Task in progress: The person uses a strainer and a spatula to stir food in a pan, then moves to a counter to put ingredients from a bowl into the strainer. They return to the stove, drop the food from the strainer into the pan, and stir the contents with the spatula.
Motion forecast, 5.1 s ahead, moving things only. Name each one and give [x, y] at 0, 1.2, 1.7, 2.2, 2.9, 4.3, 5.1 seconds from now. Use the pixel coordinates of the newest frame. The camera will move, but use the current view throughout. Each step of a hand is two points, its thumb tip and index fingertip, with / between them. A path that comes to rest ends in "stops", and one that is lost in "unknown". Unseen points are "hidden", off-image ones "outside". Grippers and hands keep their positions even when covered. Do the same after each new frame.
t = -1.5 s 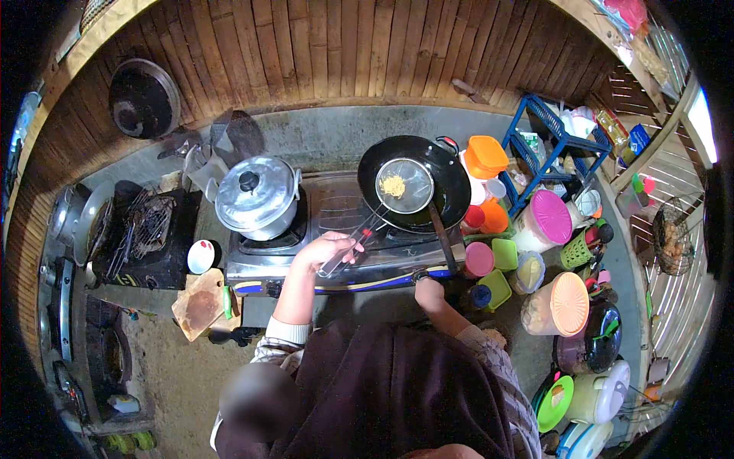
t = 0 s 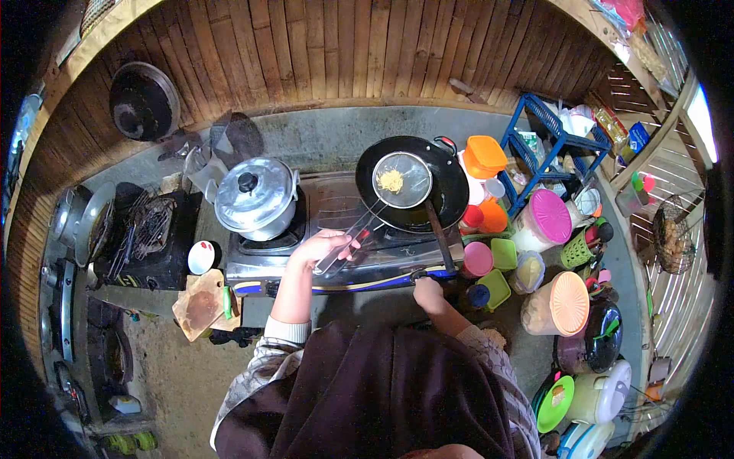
metal mesh strainer: [400, 182] [388, 168] [387, 168] [390, 167] [389, 168] [392, 182] [394, 169]
left hand: [350, 236]/[357, 243] [357, 225]/[364, 233] [361, 220]/[366, 230] [362, 219]/[368, 227] [358, 217]/[363, 225] [358, 232]/[364, 240] [355, 232]/[363, 241]

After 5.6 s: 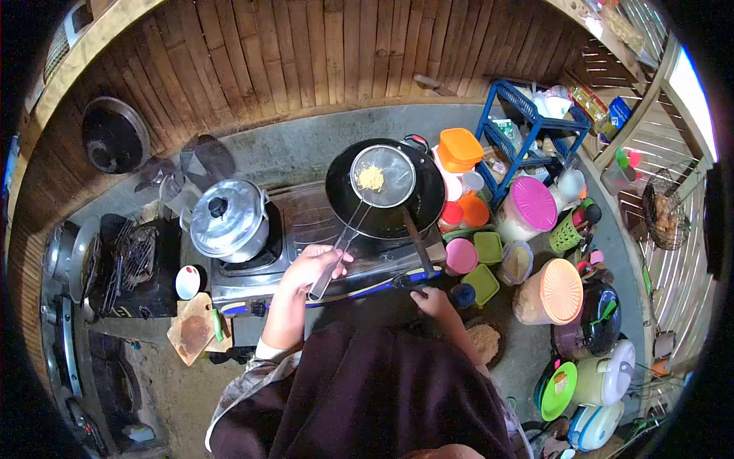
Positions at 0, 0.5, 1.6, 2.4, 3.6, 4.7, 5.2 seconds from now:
metal mesh strainer: [382, 179] [379, 169] [435, 191] [404, 169] [406, 174] stops
left hand: [341, 249]/[350, 258] [350, 242]/[360, 251] [384, 262]/[390, 273] [363, 236]/[371, 244] [364, 239]/[372, 246] stops
right hand: [413, 290]/[419, 290] [420, 302]/[426, 302] [479, 349]/[491, 343] [478, 346]/[488, 339] [487, 340]/[492, 335] stops

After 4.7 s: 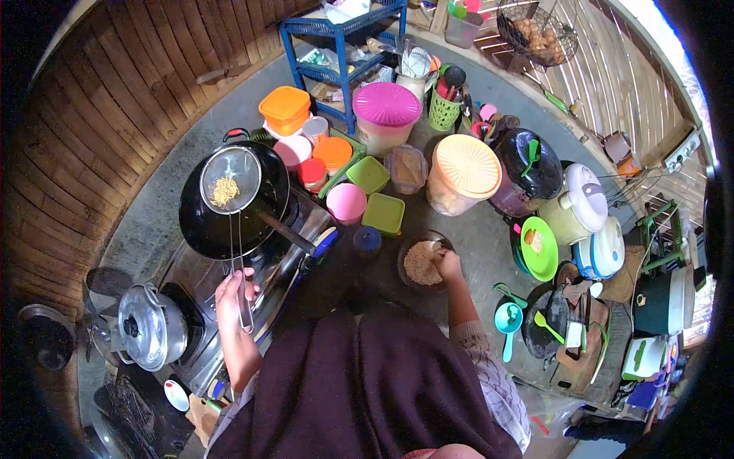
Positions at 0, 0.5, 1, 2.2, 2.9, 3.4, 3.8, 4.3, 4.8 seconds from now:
metal mesh strainer: [231, 181] [225, 183] [220, 184] [214, 189] [209, 193] [208, 195] [203, 200] [179, 216] [160, 231]
pinch of floured food: hidden hidden [441, 254] [435, 263] [436, 250] [435, 257] [431, 252] [341, 182] [219, 217]
left hand: [234, 267]/[248, 267] [231, 268]/[245, 267] [228, 268]/[242, 268] [222, 275]/[238, 274] [221, 279]/[235, 279] [220, 280]/[236, 280] [220, 285]/[234, 284] [212, 301]/[227, 299] [203, 310]/[216, 307]
right hand: [432, 255]/[436, 249] [430, 259]/[433, 250] [437, 257]/[440, 251] [432, 260]/[432, 261] [431, 254]/[433, 251] [433, 254]/[432, 250] [430, 250]/[429, 247] [346, 176]/[344, 176] [228, 212]/[224, 211]

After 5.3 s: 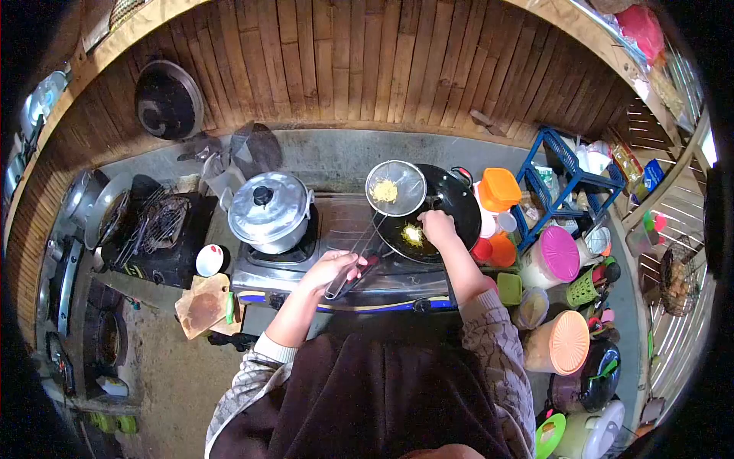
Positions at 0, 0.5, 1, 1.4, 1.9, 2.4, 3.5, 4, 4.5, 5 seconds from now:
metal spatula with dark handle: [445, 266] [445, 266] [443, 245] [447, 246] [460, 262] [485, 276] [454, 250] [461, 252] stops
right hand: [423, 222]/[422, 219] [433, 225]/[432, 222] [441, 264]/[454, 243] [450, 275]/[458, 248] [485, 297]/[485, 276] [515, 312]/[513, 287] [462, 280]/[467, 261] [467, 286]/[471, 268] stops

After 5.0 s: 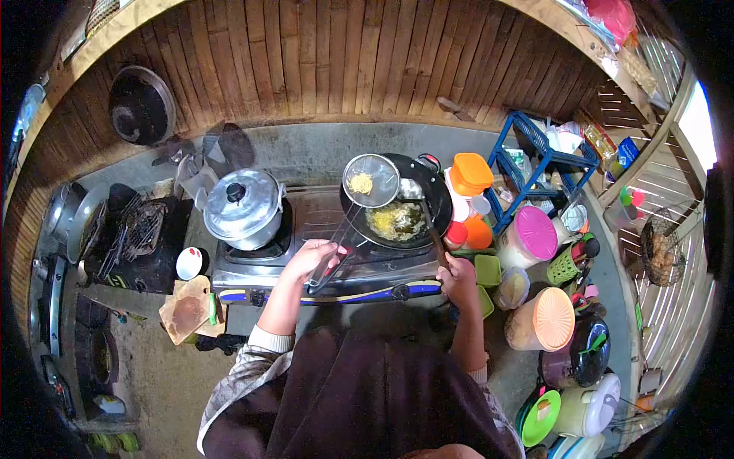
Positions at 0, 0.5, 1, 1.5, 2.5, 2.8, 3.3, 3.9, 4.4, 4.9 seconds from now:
metal mesh strainer: [369, 182] [369, 181] [371, 184] [369, 182] [369, 185] [365, 185] [377, 187] [521, 349] outside hidden
metal spatula with dark handle: [435, 235] [436, 234] [439, 233] [437, 232] [435, 228] [432, 230] [427, 258] [475, 412] outside hidden
left hand: [336, 243]/[344, 250] [336, 241]/[344, 249] [336, 242]/[344, 251] [335, 241]/[343, 249] [334, 242]/[341, 251] [329, 244]/[336, 252] [322, 259]/[330, 270] [398, 366]/[394, 376] outside unknown
right hand: [441, 268]/[442, 253] [440, 269]/[440, 256] [448, 268]/[447, 255] [446, 269]/[447, 256] [447, 261]/[452, 242] [444, 267]/[449, 248] [434, 297]/[437, 281] outside/[472, 438] outside unknown

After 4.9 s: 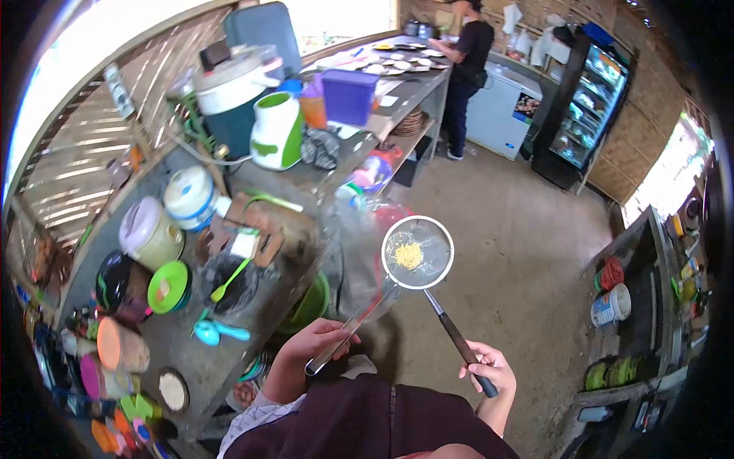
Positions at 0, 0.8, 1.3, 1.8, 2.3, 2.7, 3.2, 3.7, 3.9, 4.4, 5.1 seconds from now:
metal mesh strainer: [416, 254] [495, 157] [481, 116] [439, 66] [404, 50] [393, 54] stops
metal spatula with dark handle: [446, 320] [516, 198] [509, 141] [465, 86] [435, 56] [420, 53] [415, 57] [417, 60] stops
left hand: [350, 329]/[358, 339] [460, 187]/[463, 198] [465, 143]/[469, 150] [432, 93]/[436, 96] [408, 74]/[410, 77] [400, 74]/[401, 78] stops
right hand: [473, 364]/[465, 340] [535, 222]/[529, 210] [531, 154]/[521, 148] [486, 95]/[476, 92] [454, 63]/[444, 61] [439, 63]/[430, 58] [432, 66]/[425, 60] [434, 70]/[427, 63] stops

